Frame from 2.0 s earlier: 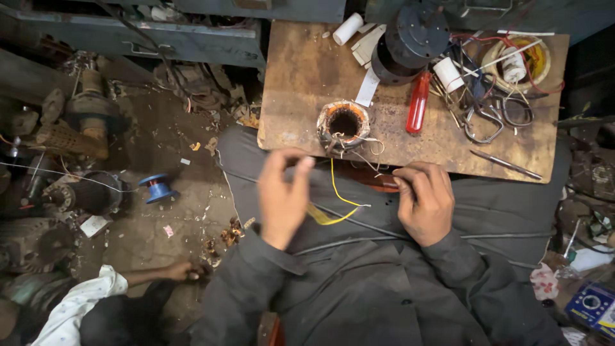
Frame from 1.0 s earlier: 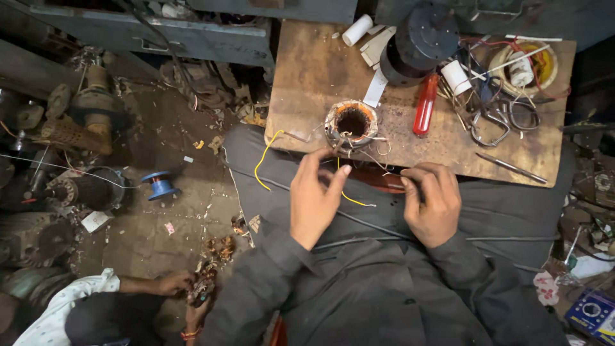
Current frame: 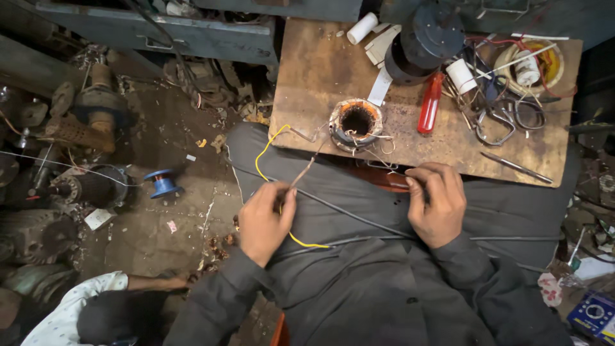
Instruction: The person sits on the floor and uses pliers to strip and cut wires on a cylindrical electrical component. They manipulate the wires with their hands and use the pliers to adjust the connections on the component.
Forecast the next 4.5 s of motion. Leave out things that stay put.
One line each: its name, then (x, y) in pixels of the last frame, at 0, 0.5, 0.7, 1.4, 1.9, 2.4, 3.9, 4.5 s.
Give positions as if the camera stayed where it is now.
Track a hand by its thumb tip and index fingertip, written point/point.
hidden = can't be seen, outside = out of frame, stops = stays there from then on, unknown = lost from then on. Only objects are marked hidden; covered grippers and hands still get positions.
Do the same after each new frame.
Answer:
yellow lead wire with sleeve: (263, 151) (263, 151) (263, 151) (263, 151) (263, 151) (263, 151) (272, 161) (270, 163)
yellow lead wire with sleeve: (292, 236) (296, 266) (300, 272) (309, 272) (308, 272) (304, 272) stops
left hand: (293, 191)/(286, 189) (301, 229)/(296, 227) (304, 236)/(300, 234) (313, 231)/(307, 229) (314, 230)/(309, 228) (321, 228)/(312, 227) (317, 143)/(310, 143) (313, 145)/(309, 144)

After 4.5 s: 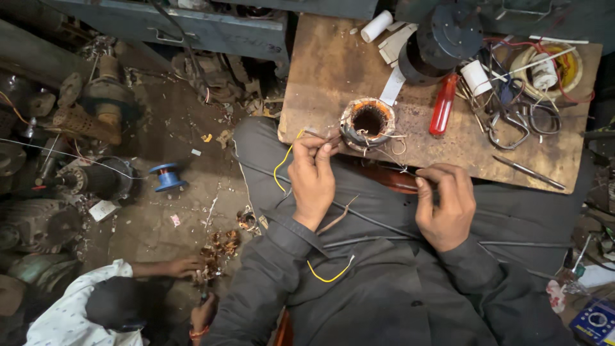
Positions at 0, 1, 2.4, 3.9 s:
yellow lead wire with sleeve: (284, 160) (277, 169) (271, 162) (274, 128)
left hand: (325, 142)/(320, 142) (319, 138)/(315, 135) (337, 136)/(333, 126) (318, 121)/(317, 118)
right hand: (421, 177)/(425, 173) (342, 143)/(350, 130) (349, 159)/(358, 148) (351, 154)/(361, 144)

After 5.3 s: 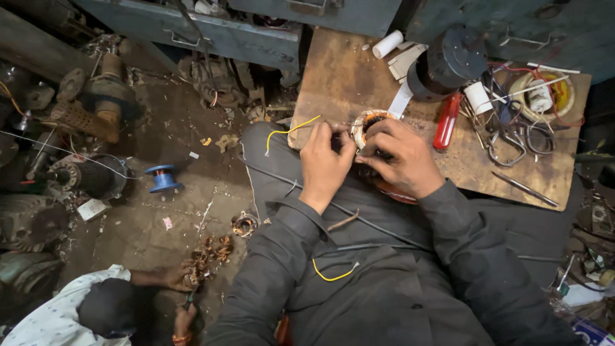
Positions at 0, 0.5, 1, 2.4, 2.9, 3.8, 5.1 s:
left hand: (346, 134)/(342, 128) (340, 133)/(335, 130) (333, 136)/(332, 122) (334, 136)/(329, 119) (355, 181)/(348, 172) (389, 187)/(395, 185) (388, 184)/(392, 186)
right hand: (361, 161)/(371, 150) (363, 162)/(373, 150) (388, 178)/(395, 161) (405, 197)/(417, 175) (399, 197)/(397, 188) (421, 193)/(424, 183) (457, 277)/(474, 265)

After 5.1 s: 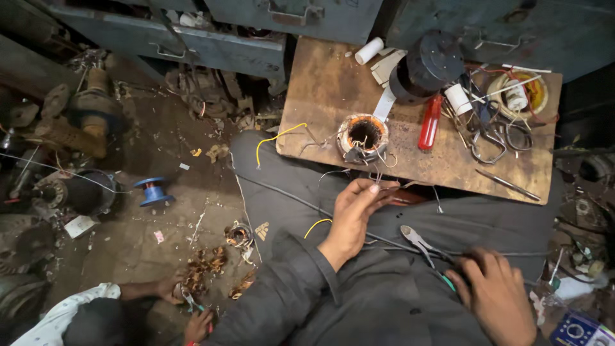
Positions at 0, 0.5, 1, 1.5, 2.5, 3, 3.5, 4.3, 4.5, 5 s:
green-handled cutting pliers: (431, 257) (430, 252) (441, 226) (427, 208) (422, 208) (427, 214) (446, 266) hidden hidden hidden
left hand: (374, 187)/(378, 189) (381, 192)/(379, 189) (381, 193)/(382, 183) (381, 194)/(384, 185) (383, 198)/(382, 188) (383, 197)/(383, 186) (379, 188)/(383, 184) (381, 194)/(382, 202) (378, 193)/(384, 197) (382, 208)/(384, 218)
right hand: (447, 275)/(462, 262) (438, 280)/(439, 257) (455, 257)/(444, 237) (454, 240)/(429, 201) (435, 229)/(427, 208) (450, 239)/(433, 214) (485, 304)/(452, 261) (392, 177)/(384, 182) stops

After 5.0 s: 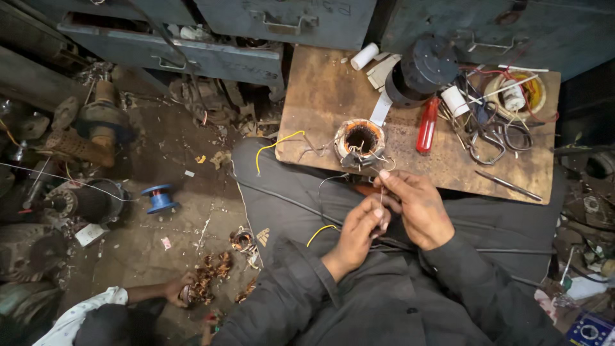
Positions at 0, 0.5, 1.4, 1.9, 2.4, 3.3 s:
copper-wound cylindrical motor stator: (359, 143) (359, 143) (359, 143) (358, 142) (363, 144) (376, 136)
yellow lead wire with sleeve: (277, 142) (277, 142) (277, 142) (267, 147) (269, 161) (362, 179)
left hand: (379, 211)/(382, 221) (390, 234)/(385, 240) (349, 183)/(350, 181) (333, 142)/(329, 129) (338, 167)/(319, 140) (354, 159)/(343, 143)
right hand: (388, 176)/(381, 183) (387, 175)/(379, 184) (430, 209)/(425, 211) (363, 171)/(385, 139) (361, 173)/(358, 108) (408, 145)/(382, 111)

